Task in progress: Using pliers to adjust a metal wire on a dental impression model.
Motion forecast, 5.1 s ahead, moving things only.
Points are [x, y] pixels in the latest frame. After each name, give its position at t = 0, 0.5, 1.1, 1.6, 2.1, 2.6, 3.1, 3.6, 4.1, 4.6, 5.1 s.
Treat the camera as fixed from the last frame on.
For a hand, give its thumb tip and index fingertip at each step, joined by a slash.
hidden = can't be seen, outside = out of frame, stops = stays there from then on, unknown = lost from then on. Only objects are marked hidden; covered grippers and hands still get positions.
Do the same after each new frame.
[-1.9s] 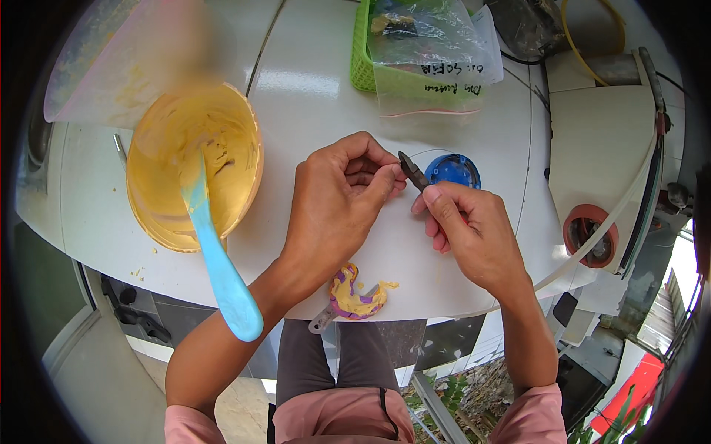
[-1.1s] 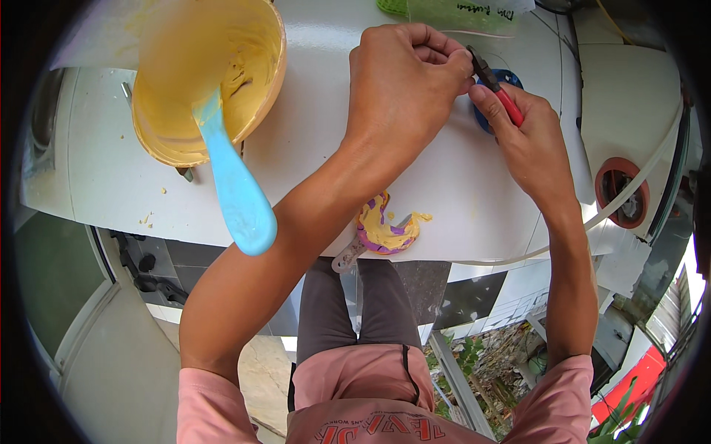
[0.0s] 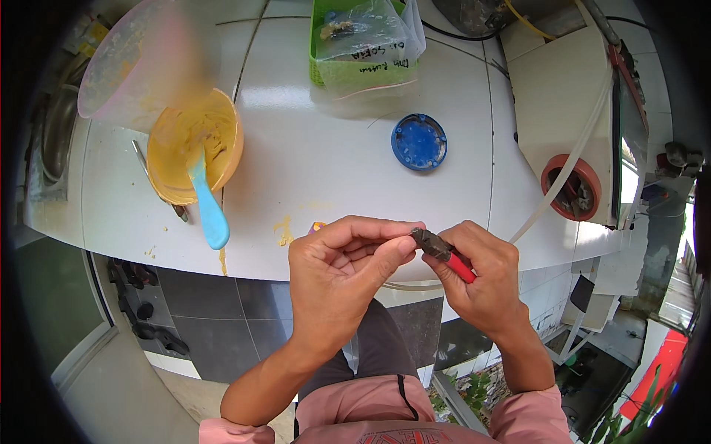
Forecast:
red-handled cutting pliers: [443, 252] [441, 273] [455, 301] [447, 323] [432, 233] [416, 212] stops
short metal wire piece: [414, 235] [412, 260] [431, 294] [425, 331] [372, 291] [370, 304] [344, 256] [342, 249] [340, 248] [337, 247] [342, 252]
left hand: [402, 240]/[402, 228] [402, 264]/[399, 256] [419, 301]/[418, 289] [410, 329]/[413, 323] [361, 287]/[365, 285] [361, 309]/[362, 297] [413, 319]/[395, 286] [425, 316]/[405, 280] [420, 317]/[401, 277] [414, 319]/[399, 278] [412, 320]/[400, 278]
right hand: [422, 261]/[439, 249] [429, 275]/[440, 260] [440, 301]/[448, 288] [438, 343]/[441, 326] [428, 247]/[436, 216] [377, 306]/[373, 297] [355, 257]/[347, 249] [354, 249]/[345, 243] [353, 246]/[342, 241] [347, 248]/[340, 241] [357, 255]/[341, 248]

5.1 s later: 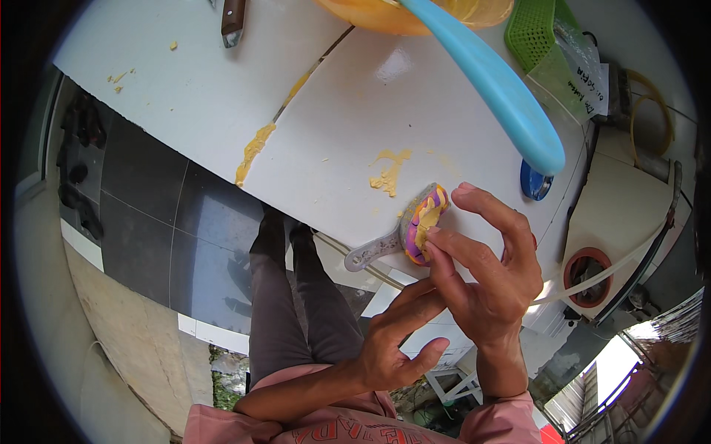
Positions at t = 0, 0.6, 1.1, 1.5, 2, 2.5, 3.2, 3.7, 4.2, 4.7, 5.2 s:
right hand: [435, 248]/[437, 234] [435, 239]/[446, 228] [436, 236]/[446, 226] [437, 240]/[447, 231] [437, 240]/[452, 231] [437, 237]/[447, 227] stops

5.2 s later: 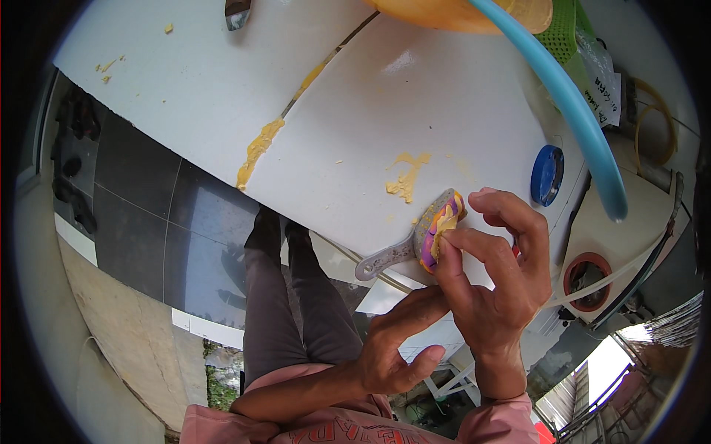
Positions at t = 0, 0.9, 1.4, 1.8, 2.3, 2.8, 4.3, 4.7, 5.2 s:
left hand: [443, 350]/[453, 295] [443, 351]/[454, 295] [441, 351]/[454, 296] [440, 351]/[453, 295] [441, 353]/[458, 299] [437, 353]/[454, 299] [434, 357]/[450, 300] [301, 297]/[307, 278] [336, 245]/[338, 267]
right hand: [445, 247]/[457, 237] [445, 247]/[459, 236] [453, 247]/[462, 235] [446, 246]/[457, 235] [454, 249]/[460, 237] [452, 250]/[453, 237] [485, 265]/[503, 246] [481, 282]/[529, 238] [480, 274]/[524, 235]

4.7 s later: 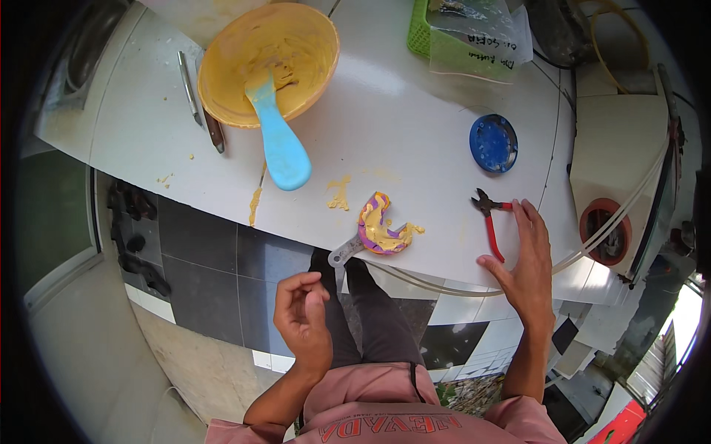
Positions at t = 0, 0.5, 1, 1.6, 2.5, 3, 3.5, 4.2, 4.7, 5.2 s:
red-handled cutting pliers: [490, 213] [490, 213] [487, 212] [503, 179] [502, 175] [466, 132] [458, 125] [490, 114] [522, 211] [522, 211]
long thin metal wire: hidden hidden hidden hidden [464, 94] [452, 109] [453, 115] [490, 103] hidden hidden
left hand: [310, 288]/[316, 277] [330, 250]/[343, 268] [311, 265]/[327, 277] [441, 125]/[438, 102] [439, 91]/[438, 91] [436, 95]/[437, 94] [437, 100]/[435, 102] [478, 97]/[470, 100] [412, 309]/[415, 310] [417, 315]/[425, 310]
right hand: [485, 259]/[517, 204] [482, 252]/[512, 204] [486, 252]/[512, 205] [509, 175]/[481, 197] [513, 178]/[482, 186] [477, 125]/[456, 156] [467, 136]/[453, 159] [493, 114]/[486, 162] [495, 261]/[514, 240] [431, 318]/[434, 308]

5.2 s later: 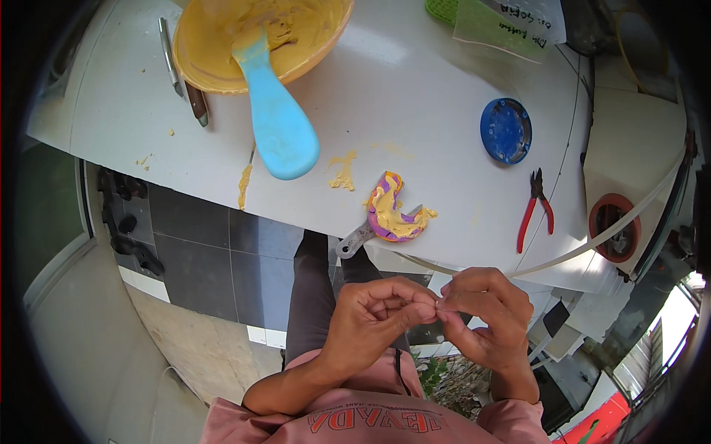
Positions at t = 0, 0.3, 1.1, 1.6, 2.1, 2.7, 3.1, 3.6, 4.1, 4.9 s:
short metal wire piece: [438, 306] [449, 293] [410, 217] stops
left hand: [426, 307]/[433, 301] [430, 298]/[438, 291] [466, 321]/[456, 273] [481, 327]/[479, 287] stops
right hand: [439, 310]/[445, 302] [442, 288]/[449, 283] [420, 221]/[429, 212] [418, 221]/[416, 210] [418, 221]/[415, 208] [419, 219]/[414, 206] [419, 224]/[419, 209] [417, 228]/[413, 212] [421, 220]/[417, 207] [419, 220]/[416, 207]

